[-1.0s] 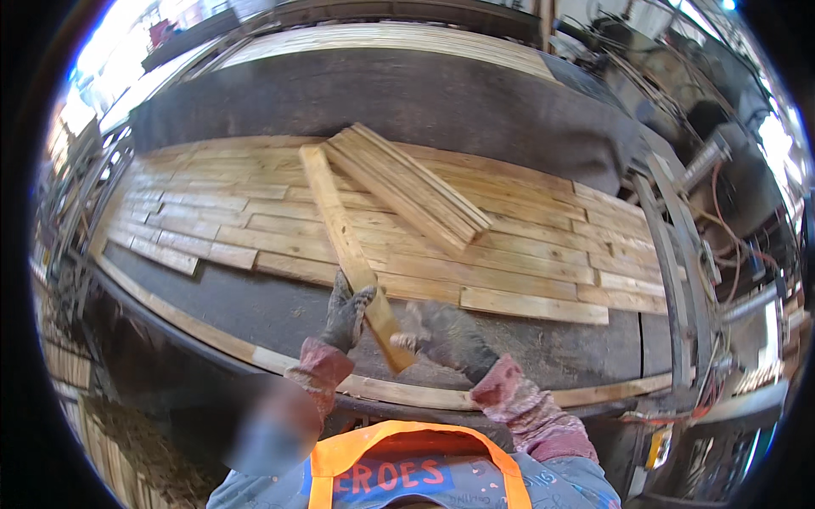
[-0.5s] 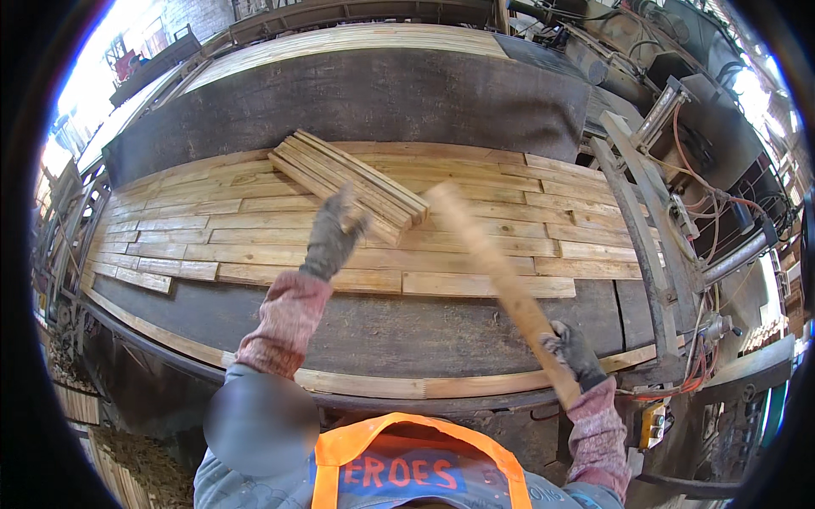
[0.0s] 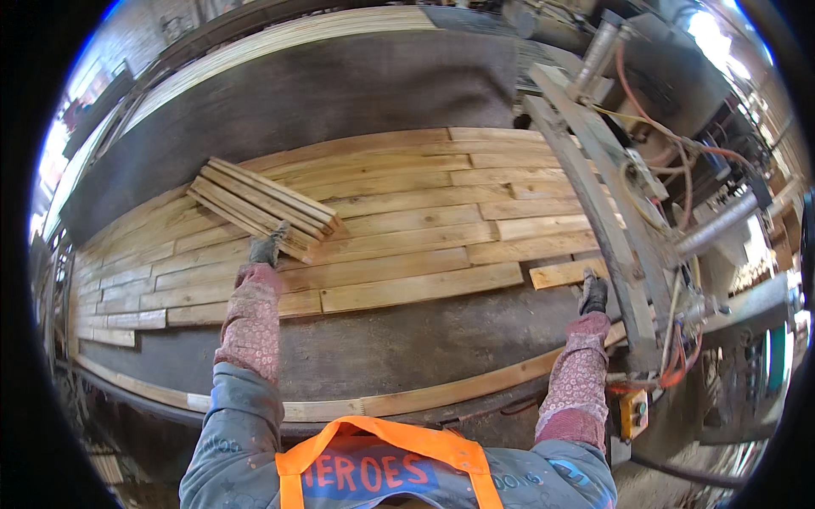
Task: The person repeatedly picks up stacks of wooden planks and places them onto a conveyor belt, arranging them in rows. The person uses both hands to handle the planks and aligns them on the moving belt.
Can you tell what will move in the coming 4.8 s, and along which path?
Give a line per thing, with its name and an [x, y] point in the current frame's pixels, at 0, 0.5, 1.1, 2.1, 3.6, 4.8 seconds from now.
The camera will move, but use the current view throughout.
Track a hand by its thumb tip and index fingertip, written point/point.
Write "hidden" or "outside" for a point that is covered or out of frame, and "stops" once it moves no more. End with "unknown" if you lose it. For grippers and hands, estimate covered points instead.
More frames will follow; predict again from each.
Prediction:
wooden plank: hidden hidden [198, 352] [164, 353] [206, 336] [192, 335]
wooden plank: hidden hidden [206, 320] [285, 280] [390, 330] [336, 320]
left hand: [285, 221]/[274, 218] [276, 233]/[276, 236] [229, 356]/[227, 343] [161, 353]/[168, 343] [255, 346]/[248, 323] [268, 347]/[261, 316]
right hand: [584, 268]/[583, 268] [459, 241]/[456, 237] [230, 366]/[215, 322] [276, 340]/[275, 329] [437, 377]/[435, 332] [310, 237]/[321, 193]

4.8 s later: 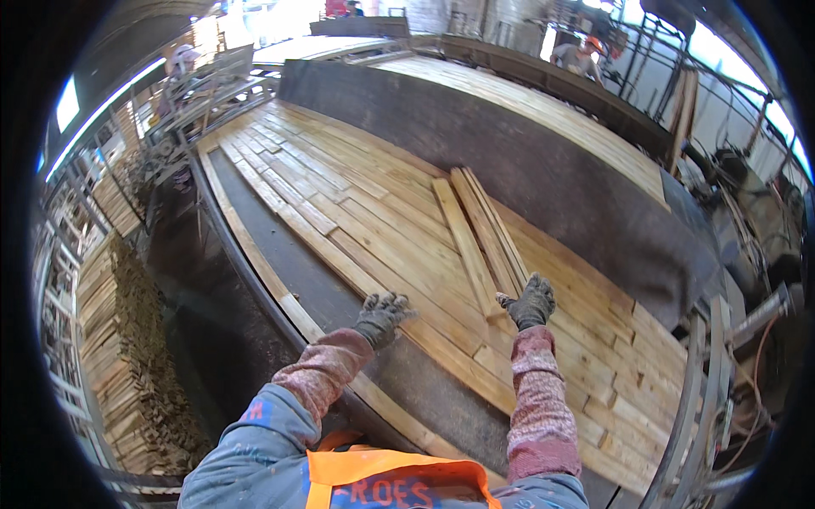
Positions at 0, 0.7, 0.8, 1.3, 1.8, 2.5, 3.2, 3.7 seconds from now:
stack of wooden planks: [486, 239] [321, 217] [294, 216] [199, 237] [193, 232] [217, 228] [240, 220] [276, 217]
wooden plank: hidden hidden hidden [232, 172] [213, 167] stops
left hand: [395, 336]/[414, 313] [322, 233]/[316, 226] [278, 222]/[277, 218] [186, 228]/[195, 230] [178, 224]/[189, 226] [185, 216]/[208, 216] [206, 206]/[226, 210] [241, 210]/[257, 215]
right hand: [505, 300]/[538, 279] [331, 287]/[341, 259] [290, 262]/[297, 244] [233, 192]/[238, 180] [206, 180]/[212, 172] [238, 216]/[244, 210] [316, 302]/[329, 272] [299, 290]/[320, 281]

